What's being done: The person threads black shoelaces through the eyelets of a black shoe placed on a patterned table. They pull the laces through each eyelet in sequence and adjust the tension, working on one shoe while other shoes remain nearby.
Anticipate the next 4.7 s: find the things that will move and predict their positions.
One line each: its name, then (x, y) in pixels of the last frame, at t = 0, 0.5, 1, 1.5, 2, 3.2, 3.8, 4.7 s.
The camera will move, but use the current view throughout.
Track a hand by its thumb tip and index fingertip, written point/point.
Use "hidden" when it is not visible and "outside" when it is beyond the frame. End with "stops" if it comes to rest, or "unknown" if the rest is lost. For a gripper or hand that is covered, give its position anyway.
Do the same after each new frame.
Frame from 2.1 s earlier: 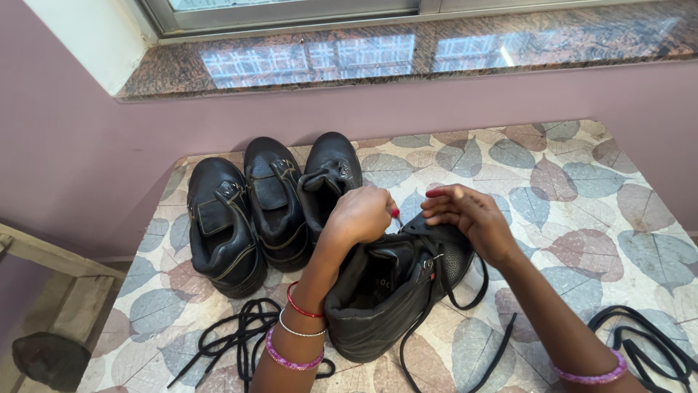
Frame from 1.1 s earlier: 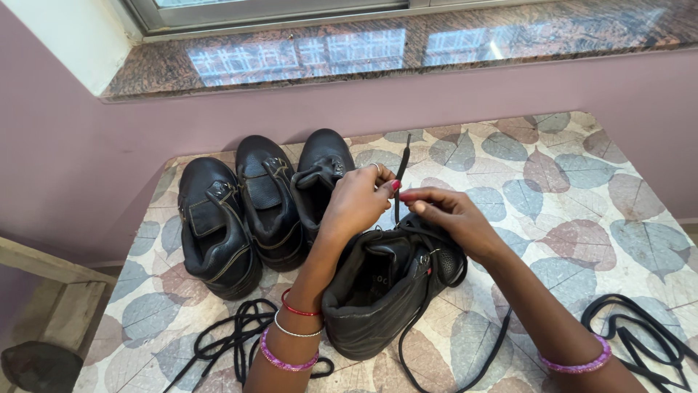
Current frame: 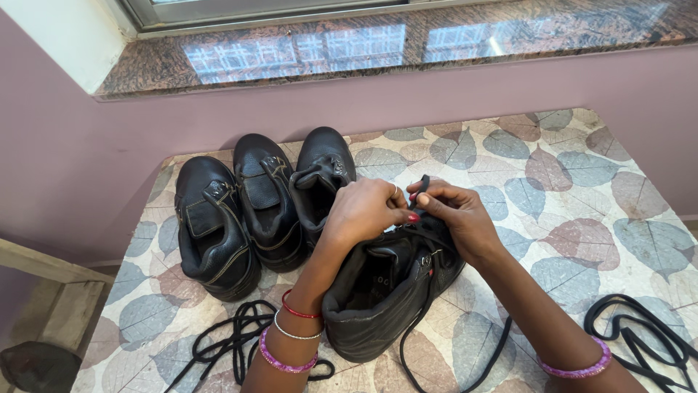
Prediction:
black shoelace: (414, 213) (404, 213) (409, 213) (410, 224) (414, 229) (447, 242) (450, 222) (447, 181)
left hand: (414, 219)/(400, 211) (421, 188)/(397, 192) (404, 207)/(403, 200) (399, 181)/(396, 180) (401, 185)/(393, 184) (406, 172)/(381, 171) (451, 252)/(441, 231) (380, 201)/(391, 190)
right hand: (423, 200)/(415, 200) (406, 213)/(400, 214) (426, 196)/(418, 199) (432, 196)/(419, 222) (431, 201)/(426, 214) (475, 235)/(468, 221) (490, 227)/(454, 169) (509, 174)/(509, 154)

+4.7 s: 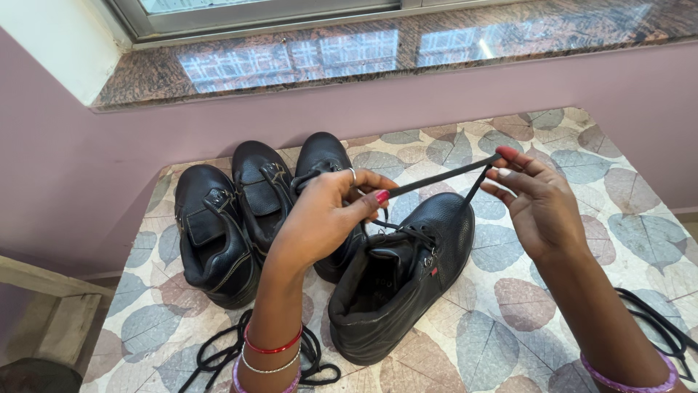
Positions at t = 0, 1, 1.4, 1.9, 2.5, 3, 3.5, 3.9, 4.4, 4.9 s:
black shoelace: (442, 180) (425, 215) (423, 221) (434, 210) (436, 228) (414, 207) (414, 186) (402, 227) (418, 205) (432, 233)
left hand: (378, 202)/(387, 191) (410, 214)/(418, 182) (407, 208)/(421, 203) (404, 210)/(404, 195) (402, 217)/(385, 226) (406, 193)/(413, 177) (392, 176)/(391, 139) (362, 162)/(371, 137) (387, 178)/(400, 142) (425, 222)/(430, 212)
right hand: (502, 171)/(500, 151) (445, 219)/(445, 200) (425, 232)/(431, 195) (484, 190)/(478, 181) (480, 195)/(471, 188) (441, 213)/(434, 198) (447, 200)/(447, 190) (460, 193)/(453, 178) (427, 228)/(420, 218) (439, 235)/(437, 220)

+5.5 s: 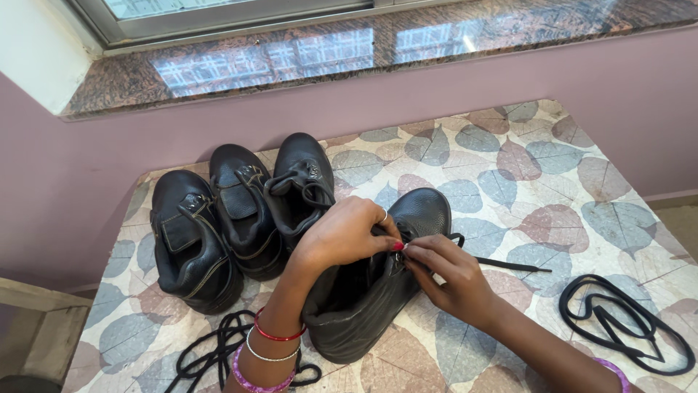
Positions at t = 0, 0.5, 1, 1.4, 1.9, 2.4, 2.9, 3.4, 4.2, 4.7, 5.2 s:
black leather shoe: (377, 276) (375, 276) (373, 274) (373, 276) (376, 284) (372, 289) (372, 289) (378, 279) (378, 283) (364, 284) (364, 284)
black shoelace: (420, 242) (409, 243) (407, 243) (406, 246) (445, 252) (417, 222) (452, 229) (460, 244) (442, 271) (446, 250) (391, 224)
left hand: (395, 245)/(394, 236) (393, 239)/(392, 230) (392, 241)/(392, 232) (395, 244)/(396, 234) (413, 261)/(424, 237) (421, 227)/(423, 218) (414, 211)/(423, 197) (423, 298)/(420, 260) (400, 281)/(411, 272) (413, 240)/(409, 203) (359, 162)/(384, 179)
right hand: (409, 266)/(406, 250) (410, 259)/(407, 245) (412, 257)/(408, 244) (407, 264)/(409, 253) (491, 253)/(487, 249) (416, 266)/(415, 254) (476, 233)/(462, 232) (500, 245)/(500, 244) (456, 251)/(449, 231) (492, 188)/(484, 178) (423, 246)/(425, 253)

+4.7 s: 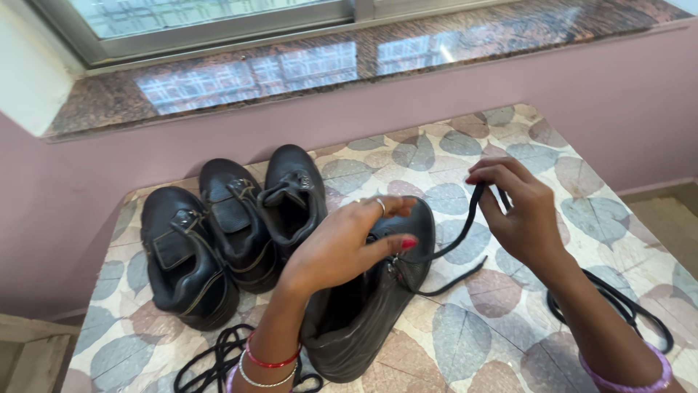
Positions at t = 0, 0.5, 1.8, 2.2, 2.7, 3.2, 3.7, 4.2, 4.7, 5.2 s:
black shoelace: (442, 251) (389, 229) (391, 224) (387, 231) (387, 235) (385, 234) (377, 232) (369, 239) (365, 237) (371, 241)
left hand: (411, 242)/(405, 208) (356, 171)/(380, 185) (376, 195)/(368, 181) (356, 243)/(340, 243) (356, 246)/(342, 249) (364, 249)/(356, 250) (353, 237)/(344, 235) (347, 235)/(347, 237) (343, 245)/(346, 243) (344, 236)/(344, 237)
right hand: (481, 189)/(473, 181) (420, 248)/(422, 255) (388, 195)/(389, 180) (377, 216)/(377, 211) (378, 215)/(377, 209) (377, 217)/(375, 210) (373, 229)/(371, 222) (367, 243)/(363, 233) (367, 247)/(364, 232) (356, 238)/(353, 240)

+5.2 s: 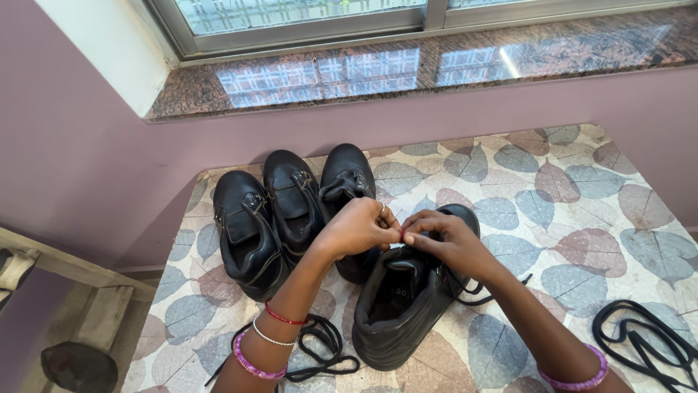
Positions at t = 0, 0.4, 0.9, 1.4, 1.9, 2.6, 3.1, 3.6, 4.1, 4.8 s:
black shoelace: (420, 246) (418, 236) (416, 242) (413, 230) (414, 229) (406, 236) (416, 230) (416, 235) (427, 240) (430, 241)
left hand: (395, 237)/(394, 238) (405, 218)/(398, 210) (389, 198)/(393, 197) (410, 228)/(403, 224) (412, 237)/(402, 228) (384, 198)/(390, 209) (400, 226)/(399, 230) (379, 205)/(383, 217) (406, 226)/(405, 191) (417, 251)/(414, 242)
right hand: (407, 241)/(403, 242) (405, 211)/(406, 213) (399, 231)/(395, 226) (413, 194)/(407, 193) (413, 207)/(410, 207) (427, 190)/(419, 188) (404, 218)/(397, 211) (487, 215)/(476, 206) (466, 205)/(457, 198) (434, 243)/(422, 228)

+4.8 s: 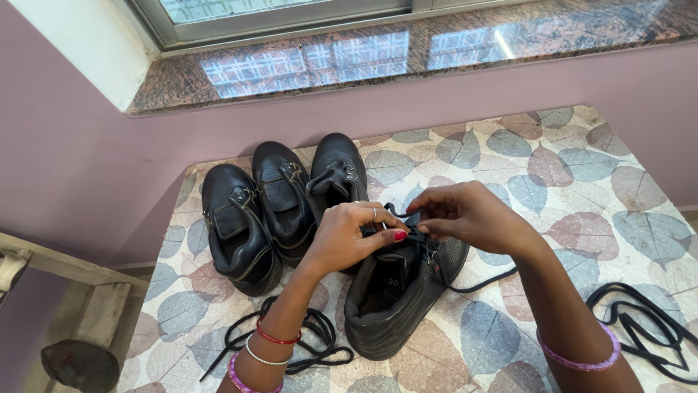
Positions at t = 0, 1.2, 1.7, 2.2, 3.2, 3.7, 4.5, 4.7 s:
black shoelace: (414, 227) (414, 229) (411, 226) (431, 252) (459, 255) (476, 242) (477, 288) (451, 291)
left hand: (401, 237)/(399, 228) (406, 234)/(396, 225) (405, 231)/(406, 211) (402, 231)/(402, 226) (466, 262)/(466, 244) (468, 291)/(471, 240) (480, 334)/(473, 307) (452, 286)/(451, 270)
right hand: (419, 229)/(406, 214) (421, 237)/(406, 220) (418, 232)/(409, 218) (440, 279)/(440, 261) (483, 275)/(485, 233) (494, 274)/(484, 261) (528, 257)/(552, 260) (466, 271)/(471, 259)

